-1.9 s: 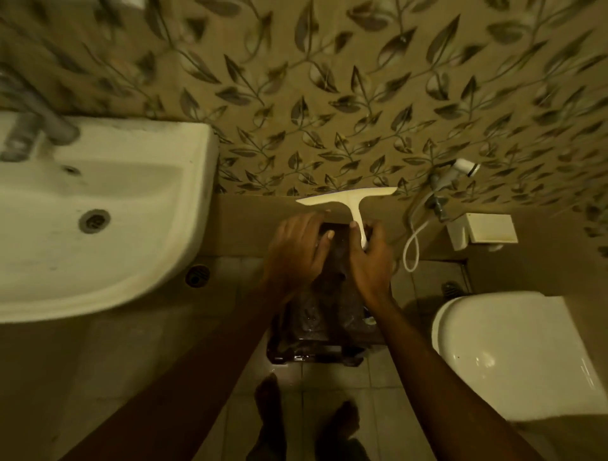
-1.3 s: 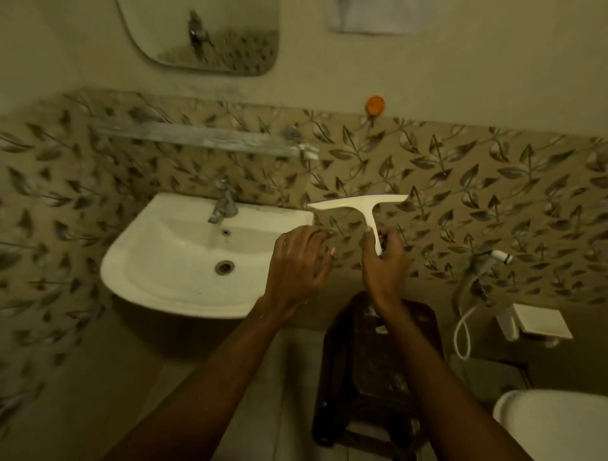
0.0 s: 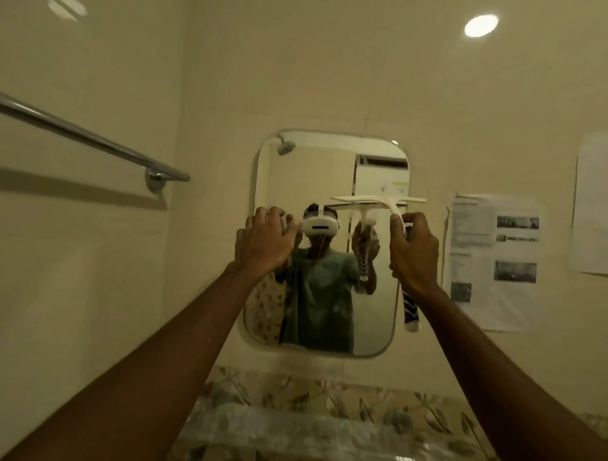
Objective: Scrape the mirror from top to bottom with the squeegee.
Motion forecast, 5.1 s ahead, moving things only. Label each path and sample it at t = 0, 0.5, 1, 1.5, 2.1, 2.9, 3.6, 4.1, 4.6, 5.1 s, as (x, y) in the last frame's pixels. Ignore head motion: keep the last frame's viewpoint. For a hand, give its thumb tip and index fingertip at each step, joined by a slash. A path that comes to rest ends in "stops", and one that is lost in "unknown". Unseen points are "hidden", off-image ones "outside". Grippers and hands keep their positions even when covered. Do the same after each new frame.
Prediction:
white squeegee with blue patterned handle: (399, 228) (398, 177) (391, 168) (398, 175) (406, 172) (404, 163) (403, 170) (388, 245) (383, 225) (389, 235)
left hand: (293, 220)/(283, 213) (263, 189)/(254, 186) (253, 180)/(257, 193) (255, 183)/(256, 190) (256, 182)/(255, 190) (256, 184)/(256, 204) (254, 187)/(254, 208) (253, 203)/(252, 221) (254, 203)/(254, 222) (252, 217)/(250, 237)
right hand: (395, 217)/(396, 219) (390, 152)/(393, 161) (380, 143)/(387, 155) (383, 154)/(386, 173) (389, 154)/(394, 173) (389, 144)/(393, 161) (389, 149)/(393, 169) (375, 222)/(373, 244) (373, 203)/(370, 224) (376, 211)/(375, 233)

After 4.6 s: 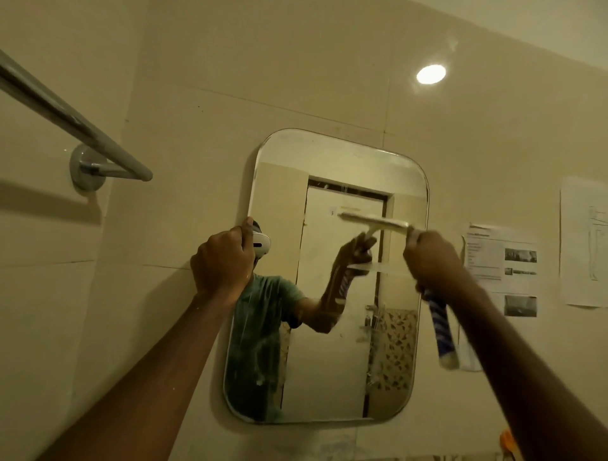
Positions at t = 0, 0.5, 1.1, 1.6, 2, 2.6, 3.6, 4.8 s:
white squeegee with blue patterned handle: (422, 257) (433, 269) (428, 308) (417, 397) (413, 410) (414, 422) (414, 433) (413, 186)
left hand: (251, 220)/(242, 245) (247, 239)/(236, 265) (241, 264)/(232, 290) (241, 272)/(231, 295) (239, 275)/(230, 300) (234, 317)/(224, 342) (232, 318)/(225, 340) (249, 180)/(248, 188)
right hand: (407, 229)/(404, 253) (414, 238)/(412, 265) (416, 277)/(408, 304) (403, 365)/(394, 390) (404, 387)/(396, 410) (406, 396)/(399, 424) (406, 408)/(402, 442) (402, 163)/(398, 176)

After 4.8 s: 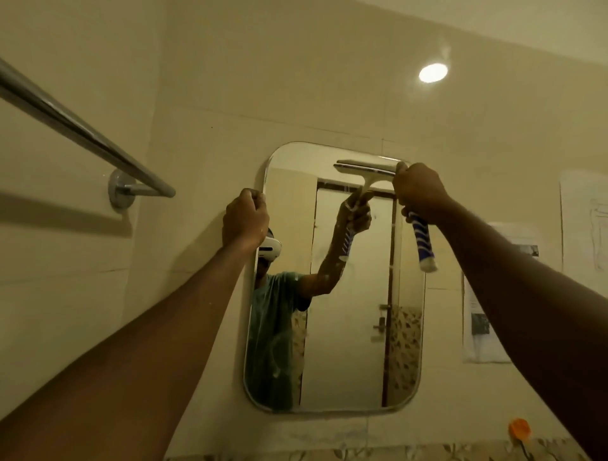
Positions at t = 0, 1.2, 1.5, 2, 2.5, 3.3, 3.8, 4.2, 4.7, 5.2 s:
white squeegee with blue patterned handle: (410, 190) (400, 241) (392, 234) (398, 240) (394, 306) (390, 307) (383, 382) (379, 408) (382, 395) (380, 405)
left hand: (259, 192)/(259, 198) (261, 193)/(257, 203) (260, 193)/(256, 207) (257, 221)/(253, 238) (254, 256)/(249, 275) (252, 292)/(244, 315) (252, 304)/(243, 326) (251, 306)/(244, 325) stops
right hand: (398, 169)/(396, 181) (381, 215)/(385, 244) (379, 207)/(377, 233) (385, 208)/(384, 238) (381, 276)/(378, 305) (384, 277)/(376, 307) (374, 353)/(367, 382) (373, 391)/(366, 420) (377, 373)/(372, 401) (376, 387)/(369, 413)

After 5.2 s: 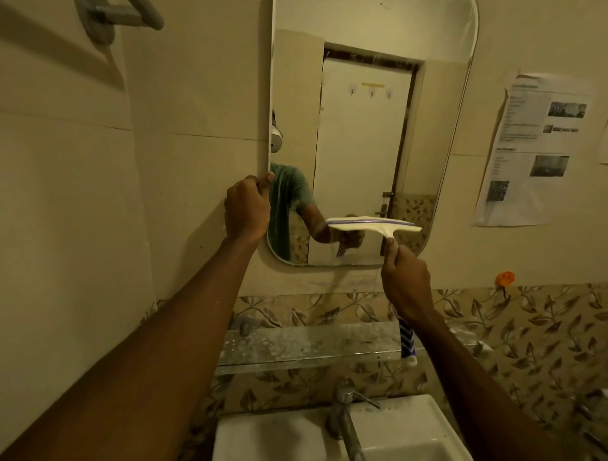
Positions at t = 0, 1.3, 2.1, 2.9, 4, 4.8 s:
white squeegee with blue patterned handle: (393, 256) (416, 106) (386, 105) (394, 99) (373, 181) (374, 206)
left hand: (268, 169)/(261, 187) (266, 41)/(266, 48) (272, 59)/(267, 54) (269, 59)/(266, 53) (269, 96)/(262, 113) (266, 135)/(260, 146)
right hand: (392, 241)/(383, 263) (412, 68)/(405, 88) (373, 76)/(370, 99) (375, 66)/(378, 99) (368, 161)/(362, 185) (366, 181)/(361, 208)

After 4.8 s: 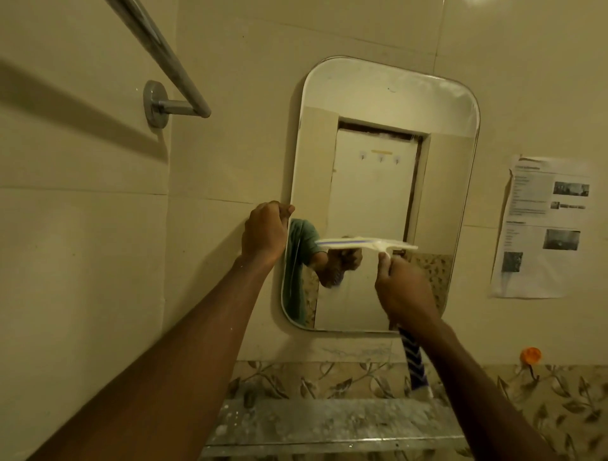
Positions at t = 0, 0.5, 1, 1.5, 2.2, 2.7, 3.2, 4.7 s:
white squeegee with blue patterned handle: (390, 275) (378, 313) (382, 313) (388, 315) (388, 347) (401, 193) (395, 110) (358, 244)
left hand: (288, 202)/(281, 211) (288, 212)/(280, 218) (285, 234)/(279, 248) (284, 252)/(277, 268) (284, 255)/(278, 270) (278, 162)/(283, 187) (281, 106)/(297, 146) (297, 147)/(293, 155)
right hand: (381, 250)/(377, 276) (372, 295)/(366, 311) (377, 297)/(371, 314) (383, 296)/(378, 317) (382, 327)/(376, 355) (397, 167)/(384, 189) (379, 100)/(382, 108) (344, 232)/(346, 244)

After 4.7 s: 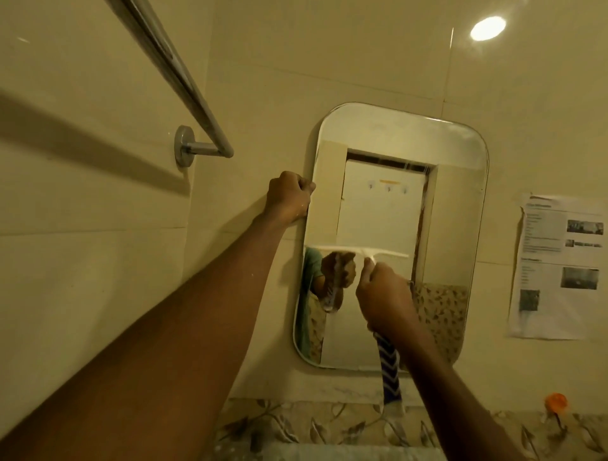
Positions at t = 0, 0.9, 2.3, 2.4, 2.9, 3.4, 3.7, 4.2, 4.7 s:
white squeegee with blue patterned handle: (372, 280) (353, 349) (364, 370) (366, 361) (371, 425) (425, 283) (453, 166) (458, 173) (477, 153)
left hand: (312, 184)/(308, 191) (307, 225)/(300, 232) (299, 267)/(295, 275) (299, 268)/(294, 274) (298, 270)/(296, 279) (323, 174)/(309, 175) (328, 120)/(317, 130) (327, 122)/(313, 127) (326, 121)/(312, 126)
right hand: (357, 268)/(360, 280) (342, 330)/(337, 349) (357, 356)/(350, 376) (359, 346)/(354, 364) (365, 409)/(359, 428) (420, 267)/(410, 289) (450, 132)/(442, 168) (447, 143)/(444, 173) (462, 127)/(466, 152)

